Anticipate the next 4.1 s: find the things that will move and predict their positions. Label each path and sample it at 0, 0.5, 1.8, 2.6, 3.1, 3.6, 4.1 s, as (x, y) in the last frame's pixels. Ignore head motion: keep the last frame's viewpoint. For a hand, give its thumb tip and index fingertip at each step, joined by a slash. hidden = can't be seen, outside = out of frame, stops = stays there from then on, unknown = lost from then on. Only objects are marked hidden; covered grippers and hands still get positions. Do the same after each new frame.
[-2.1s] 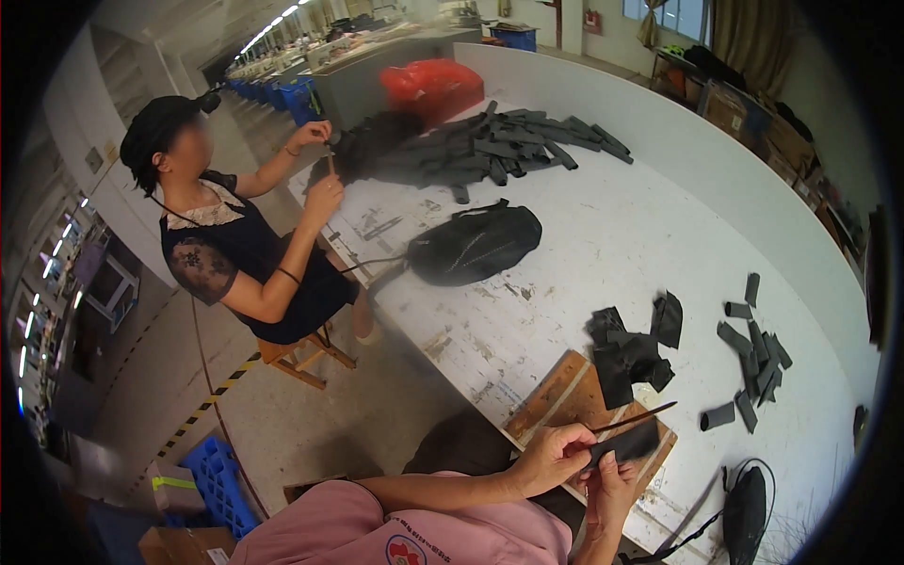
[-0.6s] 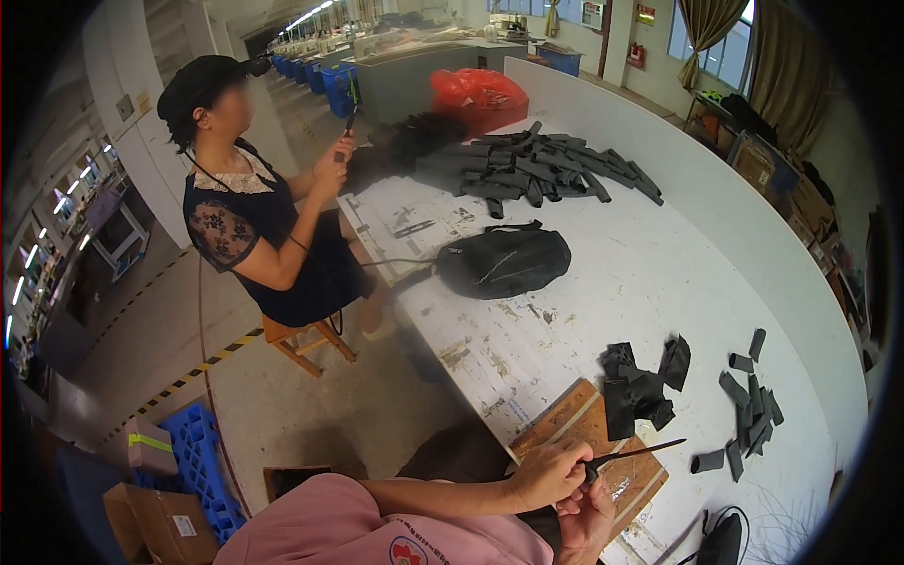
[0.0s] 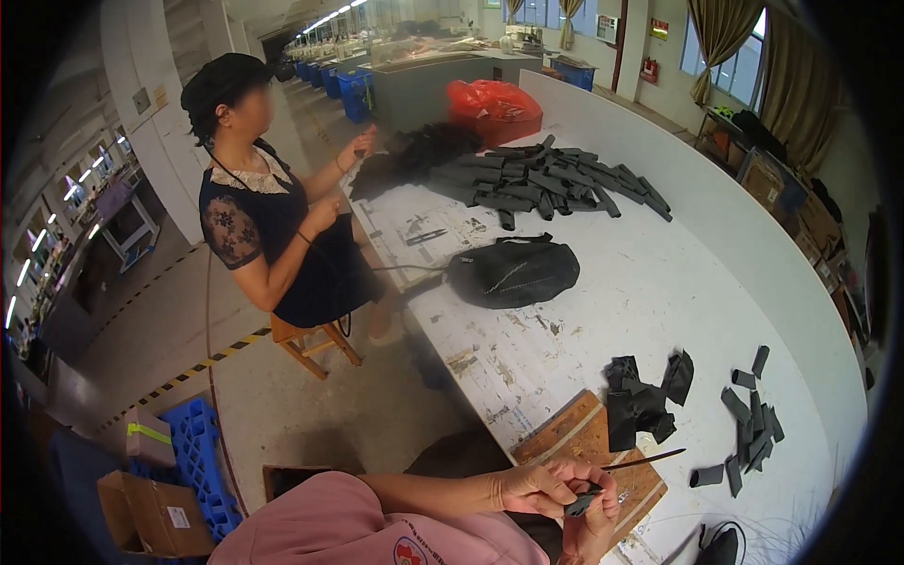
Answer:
dark gray fabric sleeve: (582, 500) (595, 486) (657, 456) (647, 446) (640, 453) (662, 455) (655, 452)
left hand: (577, 499)/(607, 485) (599, 480)/(603, 475) (651, 439)/(665, 437) (641, 434)/(649, 433) (630, 431)/(641, 429) (656, 446)/(660, 440) (645, 437)/(646, 432)
right hand: (602, 490)/(589, 476) (612, 488)/(607, 487) (677, 452)/(661, 457) (664, 440)/(650, 447) (652, 446)/(640, 450) (659, 461)/(660, 463) (635, 461)/(641, 462)

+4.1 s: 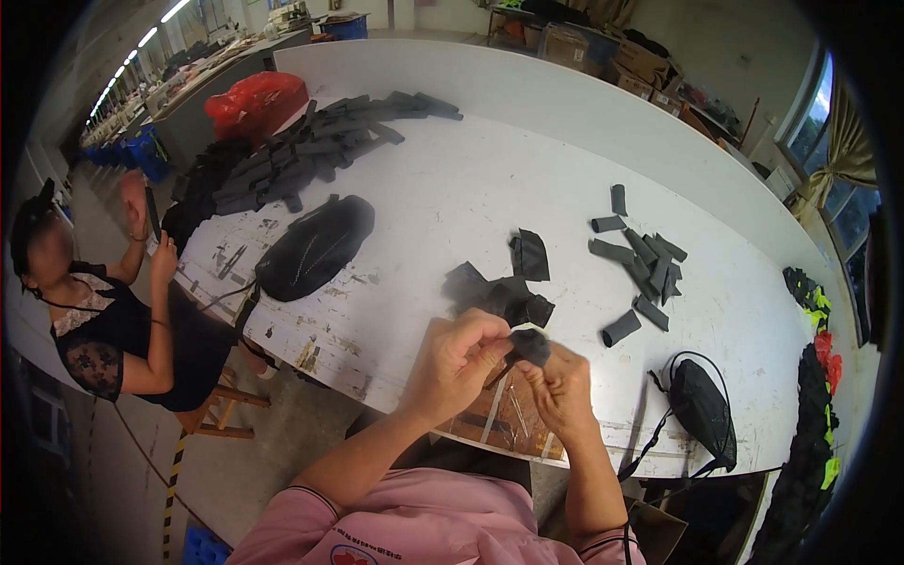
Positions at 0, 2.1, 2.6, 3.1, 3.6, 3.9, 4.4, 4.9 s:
dark gray fabric sleeve: (528, 347) (531, 360) (540, 360) (565, 343) (565, 344) (564, 345) (560, 347) (536, 347)
left hand: (503, 341)/(501, 336) (541, 364)/(541, 356) (532, 359)/(541, 340) (551, 344)/(550, 341) (553, 344)/(551, 346) (548, 348)/(549, 348) (532, 360)/(535, 356) (550, 350)/(553, 339)
right hand: (514, 365)/(524, 362) (514, 376)/(517, 384) (512, 382)/(515, 394) (504, 364)/(506, 364) (483, 354)/(486, 357) (477, 355)/(480, 359) (488, 365)/(491, 372) (502, 374)/(505, 386)

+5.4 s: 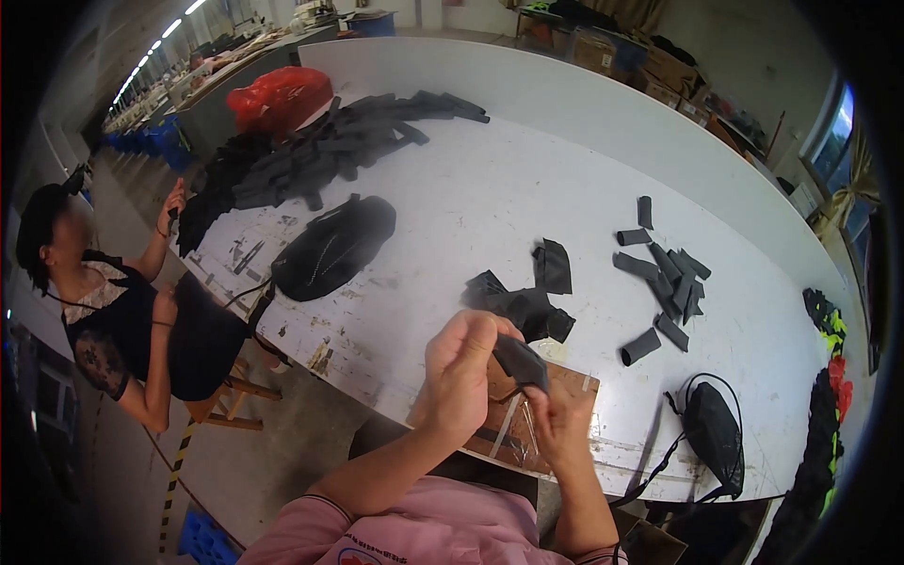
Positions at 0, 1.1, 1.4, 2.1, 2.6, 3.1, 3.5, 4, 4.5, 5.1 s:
dark gray fabric sleeve: (520, 363) (604, 269) stops
dark gray fabric sleeve: hidden (505, 347) (505, 347) (505, 347) (503, 349) (441, 341) (481, 381) (488, 431) (508, 431) (501, 428)
black fabric piece: (552, 267) (551, 268) (552, 264) (511, 315) hidden hidden hidden hidden hidden hidden
left hand: (486, 323)/(504, 336) (467, 391)/(474, 387) (463, 405)/(468, 401) (483, 331)/(471, 309) (479, 335)/(477, 332) (406, 346)/(405, 337) (443, 397)/(440, 385) (455, 411)/(471, 396) (460, 430)/(459, 424) (481, 439)/(478, 437)
right hand: (522, 390)/(536, 397) (560, 276)/(582, 280) (558, 276)/(569, 279) (504, 347)/(512, 321) (490, 353)/(500, 330) (543, 335)/(556, 326) (477, 430)/(478, 423) (483, 442)/(484, 425) (492, 436)/(500, 434) (496, 444)/(498, 433)

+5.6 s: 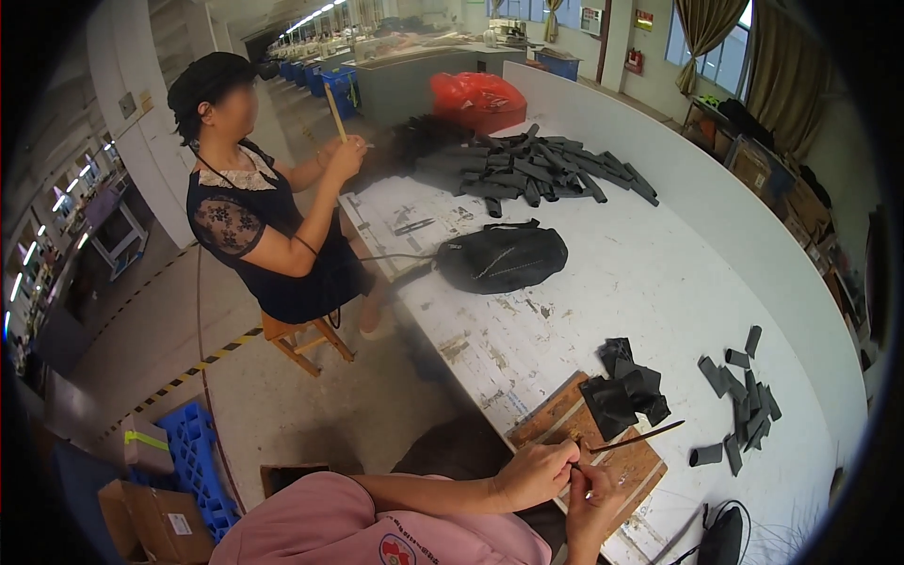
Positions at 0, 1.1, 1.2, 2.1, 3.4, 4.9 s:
dark gray fabric sleeve: (576, 472) (592, 468) (593, 465) (658, 427) (644, 437) (629, 440)
left hand: (571, 469)/(569, 463) (578, 478)/(602, 463) (586, 475)/(605, 455) (664, 408)/(680, 406) (646, 424)/(657, 416) (667, 442)/(678, 431)
right hand: (577, 473)/(582, 473) (600, 463)/(589, 452) (604, 466)/(599, 457) (686, 417)/(673, 431) (658, 439)/(660, 429) (614, 452)/(614, 458)

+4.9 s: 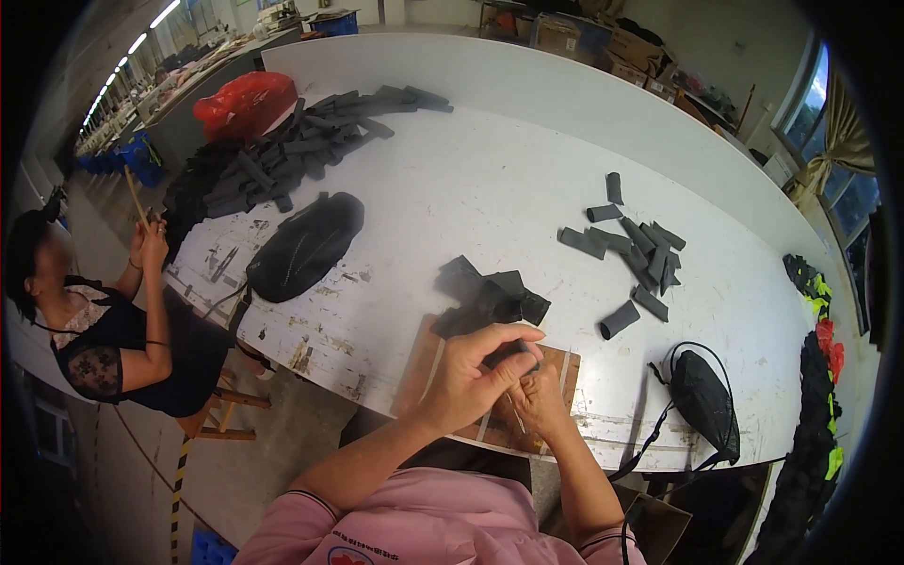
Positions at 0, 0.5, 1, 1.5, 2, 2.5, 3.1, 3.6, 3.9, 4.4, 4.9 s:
dark gray fabric sleeve: (514, 356) (496, 353) (587, 323) (618, 230) stops
dark gray fabric sleeve: hidden hidden hidden hidden (473, 288) (421, 327) (477, 418) (469, 418) (458, 424) stops
left hand: (530, 360)/(539, 341) (473, 322)/(485, 327) (475, 318)/(483, 323) (481, 358)/(481, 338) (476, 293)/(461, 269) (406, 318)/(405, 312) (448, 412)/(443, 403) (457, 426)/(454, 422) (450, 421)/(450, 425) (445, 420)/(447, 424) (443, 418)/(443, 422)
right hand: (501, 377)/(508, 380) (487, 372)/(505, 380) (571, 330)/(545, 350) (517, 286)/(530, 285) (503, 301)/(515, 293) (510, 314)/(511, 306) (461, 418)/(464, 422) (469, 419)/(479, 418) (465, 424)/(470, 422) (463, 426)/(463, 419) (463, 428)/(462, 418)

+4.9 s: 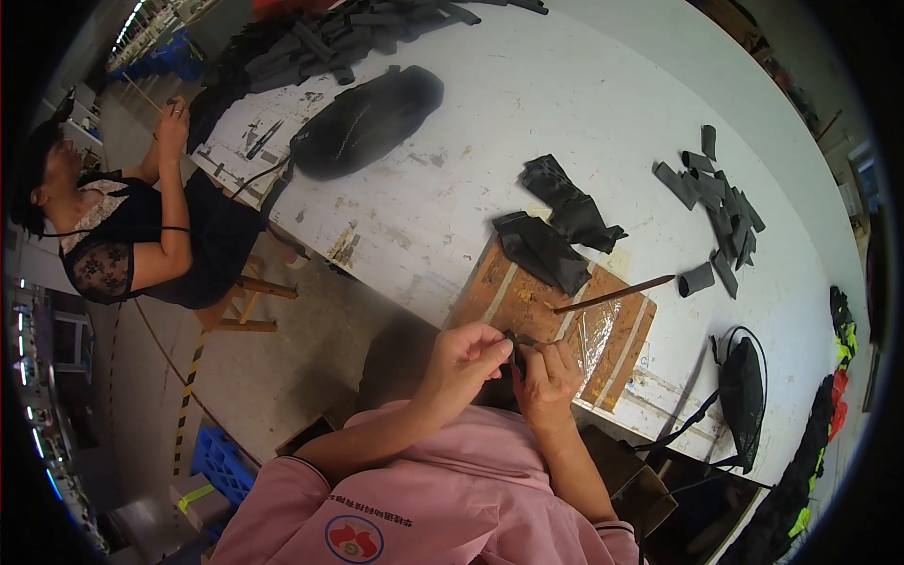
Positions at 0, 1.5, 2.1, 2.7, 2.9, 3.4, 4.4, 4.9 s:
dark gray fabric sleeve: (514, 353) (531, 339) (541, 350) (623, 340) (638, 259) (622, 238) (617, 285) (613, 282)
left hand: (508, 345)/(506, 349) (512, 333)/(520, 314) (539, 345)/(542, 336) (611, 296)/(635, 302) (629, 225)/(653, 231) (596, 225)/(617, 209) (599, 273)/(613, 261) (598, 275)/(599, 257)
right hand: (521, 358)/(525, 348) (544, 344)/(539, 341) (558, 352)/(557, 351) (652, 318)/(640, 333) (659, 256)/(648, 277) (643, 239)/(632, 263) (619, 268)/(608, 274) (616, 268)/(606, 277)

